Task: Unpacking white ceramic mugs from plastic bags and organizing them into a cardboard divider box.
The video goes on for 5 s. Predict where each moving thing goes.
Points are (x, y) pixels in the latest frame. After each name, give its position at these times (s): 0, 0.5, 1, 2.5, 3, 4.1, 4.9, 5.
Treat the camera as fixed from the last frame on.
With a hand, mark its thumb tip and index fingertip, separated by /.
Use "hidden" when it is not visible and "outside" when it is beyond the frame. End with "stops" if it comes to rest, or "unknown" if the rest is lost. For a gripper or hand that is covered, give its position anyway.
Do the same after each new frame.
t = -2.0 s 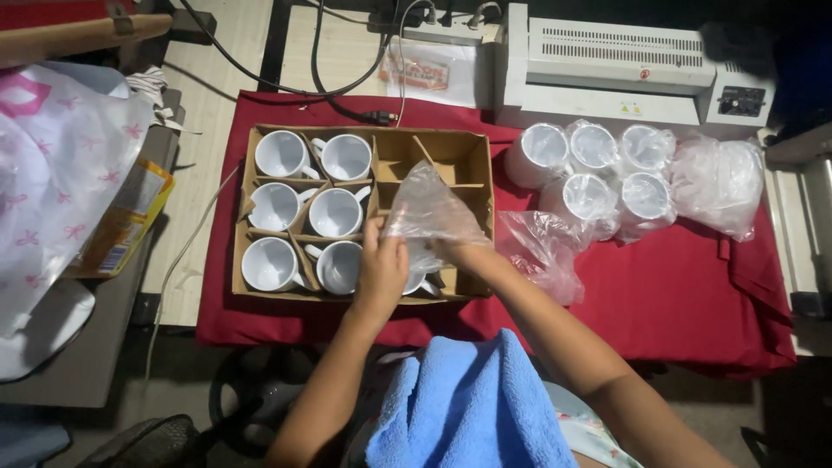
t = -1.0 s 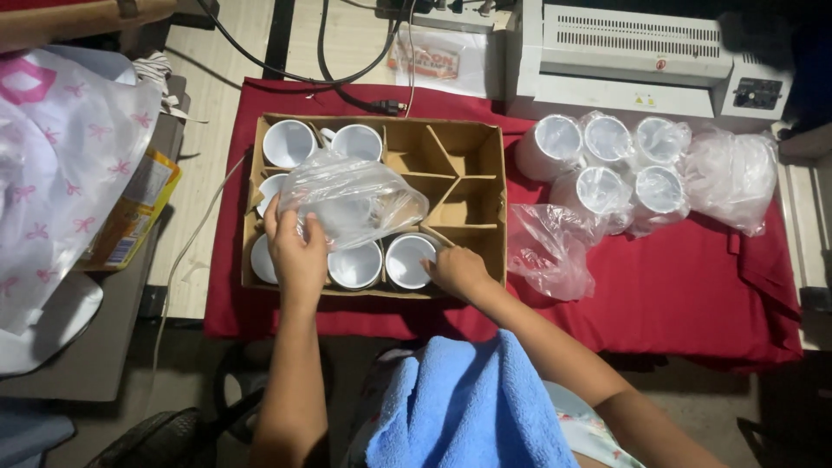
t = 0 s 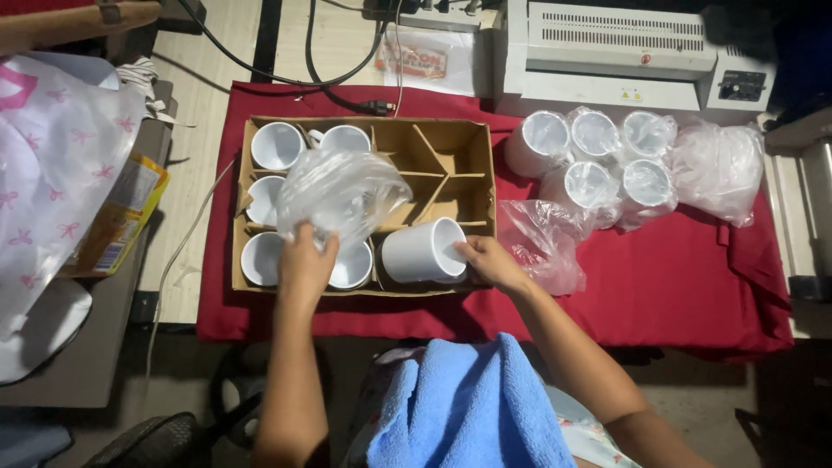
white ceramic mug: (424, 252) (430, 258) (444, 257) (490, 250) (504, 247) (501, 236) (499, 242) (501, 244)
clear plastic bag: (341, 195) (368, 180) (382, 171) (398, 187) stops
printed transfer paper strip: hidden hidden hidden (466, 259) (476, 256) (464, 247) (482, 247) (487, 248)
left hand: (335, 236)/(310, 222) (386, 253)/(381, 243) (408, 252)/(401, 251) (448, 252)/(461, 242) (480, 263)/(472, 217) (454, 246)/(466, 236) (466, 254)/(467, 222) (467, 256)/(470, 226)
right hand: (457, 243)/(451, 252) (457, 248)/(458, 259) (461, 251)/(458, 260) (482, 203)/(499, 224) (486, 199)/(500, 218) (488, 261)/(505, 237) (551, 207)/(549, 207) (556, 196)/(552, 191)

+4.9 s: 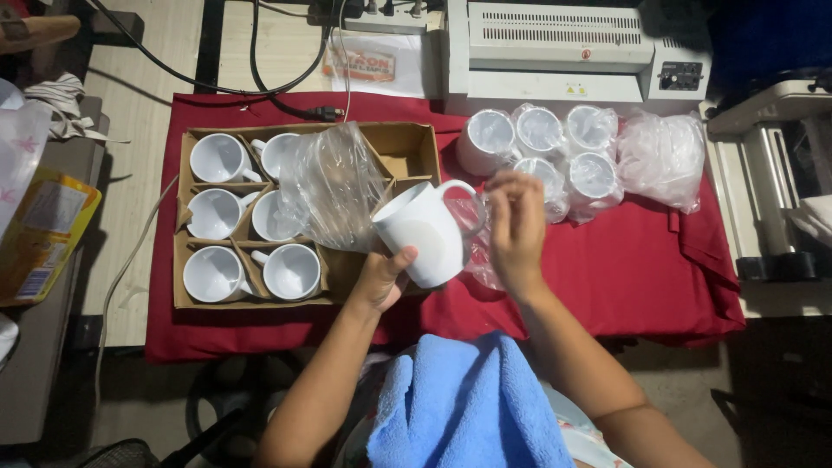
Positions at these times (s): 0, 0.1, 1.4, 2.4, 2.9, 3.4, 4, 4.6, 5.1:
white ceramic mug: (421, 234) (424, 236) (426, 222) (500, 244) (478, 240) (506, 200) (513, 193) (514, 224) (525, 246)
printed transfer paper strip: (430, 242) (436, 242) (438, 251) (493, 309) (520, 338) (559, 307) (556, 302) (476, 220) (498, 242)
left hand: (412, 250)/(416, 218) (414, 252)/(420, 222) (441, 243)/(428, 210) (509, 353)/(473, 240) outside/(781, 448) (524, 407)/(529, 327) (543, 346)/(551, 339) (456, 236)/(427, 203) (476, 252)/(481, 230)
right hand: (489, 197)/(488, 197) (495, 186)/(491, 181) (457, 227)/(461, 224) (513, 182)/(489, 194) (520, 213)/(491, 219) (551, 326)/(517, 322) (596, 379)/(550, 368) (547, 213)/(487, 212) (539, 180)/(505, 198)

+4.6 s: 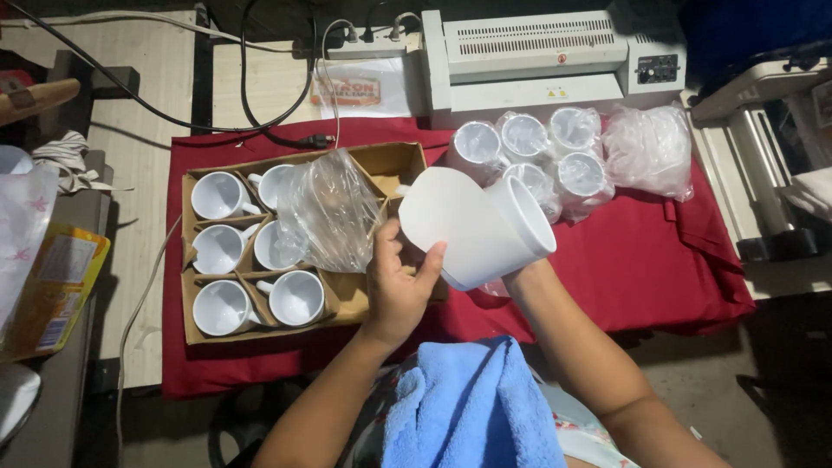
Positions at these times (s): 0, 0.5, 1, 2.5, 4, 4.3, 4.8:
white ceramic mug: (501, 227) (511, 248) (524, 243) (443, 276) (473, 261) (469, 225) (450, 251)
clear plastic bag: (328, 211) (328, 211) (328, 211) (328, 211) (328, 211) (340, 205) (393, 198)
printed transfer paper strip: (462, 227) (485, 247) (495, 236) (460, 230) (453, 263) (469, 225) (451, 250)
left hand: (443, 246)/(412, 217) (463, 259)/(464, 238) (506, 278)/(485, 233) (421, 226)/(455, 227) (457, 298)/(454, 227) (398, 227)/(389, 198) (398, 239)/(407, 202)
right hand: (530, 214)/(473, 219) (519, 183)/(489, 203) (554, 168)/(529, 179) (492, 236)/(484, 220) (484, 243)/(483, 237) (484, 219)/(471, 208) (456, 234)/(444, 215)

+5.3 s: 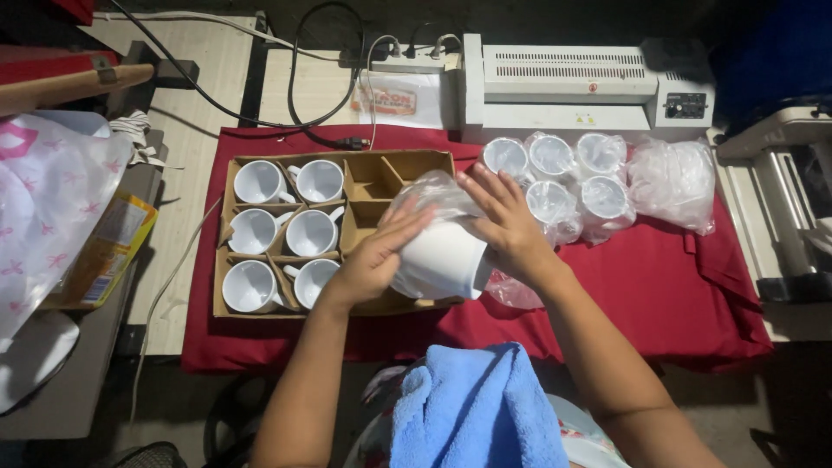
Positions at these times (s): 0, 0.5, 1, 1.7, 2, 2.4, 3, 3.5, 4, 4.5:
white ceramic mug: (445, 257) (499, 220) (572, 247) (597, 287) (610, 269) (620, 269) (619, 272) (585, 274) (512, 250) (483, 215)
clear plastic bag: (435, 214) (489, 207) (566, 245) (614, 279) (622, 263) (627, 270) (625, 273) (581, 275) (510, 253) (481, 220)
clear plastic bag: (512, 286) (512, 286) (512, 286) (512, 286) (512, 286) (512, 286) (512, 286) (551, 264) (478, 202) (394, 240)
printed transfer paper strip: (442, 256) (495, 213) (565, 237) hidden hidden hidden hidden hidden hidden hidden
left hand: (392, 259)/(435, 213) (465, 266)/(447, 235) (528, 264)/(528, 256) (614, 271)/(615, 265) (608, 317)/(618, 286) (615, 278)/(615, 272) (616, 271)/(619, 267) (487, 254)/(500, 235) (385, 207)/(385, 177) (341, 239)/(339, 214)
right hand: (477, 234)/(471, 224) (534, 229)/(533, 212) (603, 257)/(609, 236) (616, 260)/(618, 259) (630, 256)/(633, 248) (617, 295)/(617, 282) (632, 268)/(640, 258) (599, 262)/(606, 259) (528, 242)/(535, 249) (498, 209)/(507, 219)

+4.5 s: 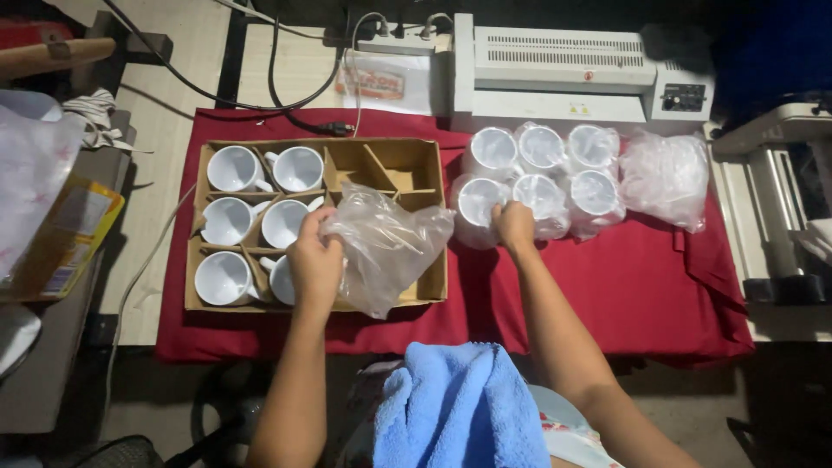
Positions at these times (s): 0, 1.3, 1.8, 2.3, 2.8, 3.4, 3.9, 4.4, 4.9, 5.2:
white ceramic mug: (480, 209) (469, 189) stops
white ceramic mug: (298, 169) (298, 169) (298, 169) (306, 171) (284, 144) (360, 258) (397, 217) (413, 204) (406, 206) (408, 209)
clear plastic bag: (478, 214) (468, 192) stops
clear plastic bag: (387, 244) (393, 197) (389, 200) (391, 203) (390, 191) (390, 150) stops
printed transfer paper strip: hidden hidden hidden hidden hidden (290, 135) (301, 141) (310, 146) (387, 214) (403, 222)
left hand: (333, 236)/(330, 210) (351, 219)/(365, 208) (297, 159)/(292, 146) (293, 155)/(293, 151) (251, 123)/(251, 116) (369, 232)/(386, 221) (331, 149)/(326, 133) (296, 145)/(299, 140) (370, 201)/(389, 183) (398, 220)/(410, 197)
right hand: (496, 204)/(505, 214) (438, 212)/(437, 177) (438, 213)/(434, 178) (438, 212)/(435, 180) (434, 210)/(435, 197) (395, 226)/(378, 181) (448, 185)/(441, 192) (474, 175)/(472, 198) (452, 183)/(455, 191) (458, 189)/(457, 192)

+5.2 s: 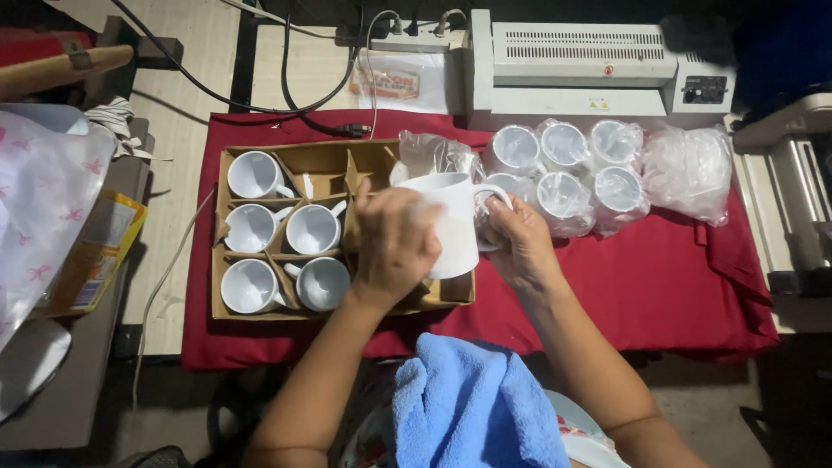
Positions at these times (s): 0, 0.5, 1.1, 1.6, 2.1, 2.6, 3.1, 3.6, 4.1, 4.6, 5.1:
printed transfer paper strip: (441, 242) (455, 244) (455, 246) (448, 259) (451, 264) (453, 274) (455, 278) (455, 278) (456, 275) (454, 274) (442, 257)
left hand: (433, 238)/(447, 215) (442, 232)/(403, 185) (427, 239)/(445, 220) (427, 247)/(443, 227) (430, 260)/(434, 218) (427, 275)/(434, 222) (433, 280)/(433, 225) (435, 279)/(431, 221) (437, 278)/(426, 213) (438, 274)/(419, 205) (415, 255)/(429, 214)
right hand: (494, 203)/(491, 206) (523, 205)/(517, 215) (486, 217)/(507, 199) (467, 252)/(473, 237) (472, 240)/(480, 236) (477, 256)/(477, 245) (478, 260)/(480, 251) (479, 257)/(484, 249) (489, 249)/(488, 243) (482, 249)/(483, 242) (537, 217)/(534, 215)

